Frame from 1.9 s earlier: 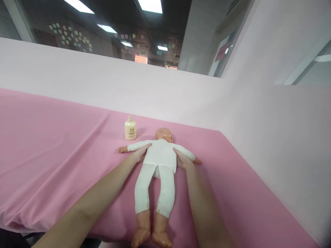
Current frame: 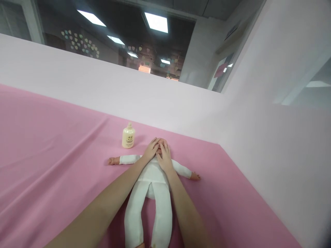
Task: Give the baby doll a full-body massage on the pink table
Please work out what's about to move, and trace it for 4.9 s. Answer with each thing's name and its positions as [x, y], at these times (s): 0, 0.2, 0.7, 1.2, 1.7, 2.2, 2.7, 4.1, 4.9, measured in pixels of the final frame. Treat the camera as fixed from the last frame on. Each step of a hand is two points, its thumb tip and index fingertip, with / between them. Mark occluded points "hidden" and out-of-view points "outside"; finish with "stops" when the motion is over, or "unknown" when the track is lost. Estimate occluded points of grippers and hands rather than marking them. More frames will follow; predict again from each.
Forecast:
right hand: [157, 152]/[159, 142] [159, 147]/[164, 140] [162, 146]/[163, 140] [162, 146]/[163, 140] [161, 146]/[167, 140] [161, 146]/[167, 142] [161, 146]/[166, 141] [162, 146]/[165, 140] [163, 145]/[164, 139]

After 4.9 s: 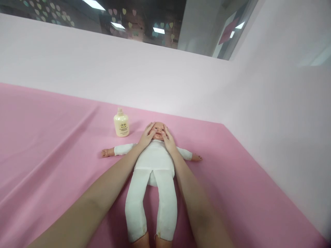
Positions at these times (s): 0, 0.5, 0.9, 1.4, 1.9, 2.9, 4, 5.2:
left hand: [155, 129]/[155, 122] [151, 127]/[154, 122] [152, 126]/[152, 123] [153, 126]/[154, 122] [152, 126]/[154, 123] [154, 128]/[154, 123] [157, 132]/[155, 123] [160, 135]/[152, 122]

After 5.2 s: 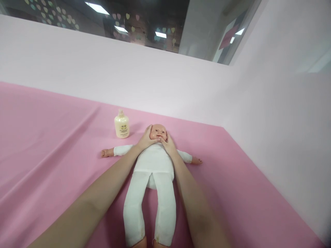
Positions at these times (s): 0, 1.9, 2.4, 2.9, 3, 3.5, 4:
left hand: [160, 137]/[152, 124] [157, 137]/[150, 124] [152, 128]/[151, 125] [152, 131]/[152, 126] [159, 138]/[153, 125] [158, 139]/[152, 124] [154, 131]/[152, 124]
right hand: [159, 136]/[162, 129] [156, 140]/[166, 129] [165, 133]/[164, 129] unknown

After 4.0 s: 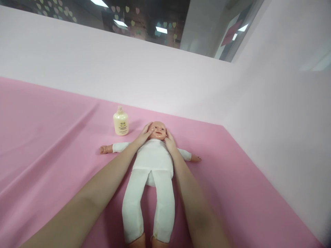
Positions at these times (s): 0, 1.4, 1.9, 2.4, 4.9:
left hand: [154, 129]/[152, 122] [150, 135]/[151, 122] [151, 133]/[152, 122] [150, 125]/[151, 123] unknown

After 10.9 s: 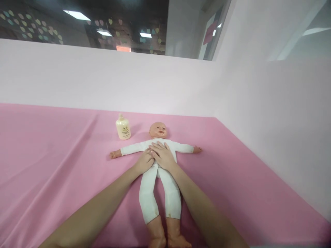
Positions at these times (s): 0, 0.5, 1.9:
left hand: [154, 156]/[162, 155] [149, 149]/[150, 143] [133, 141]/[132, 136]
right hand: [151, 151]/[148, 145] [159, 146]/[160, 139] [187, 142]/[198, 137]

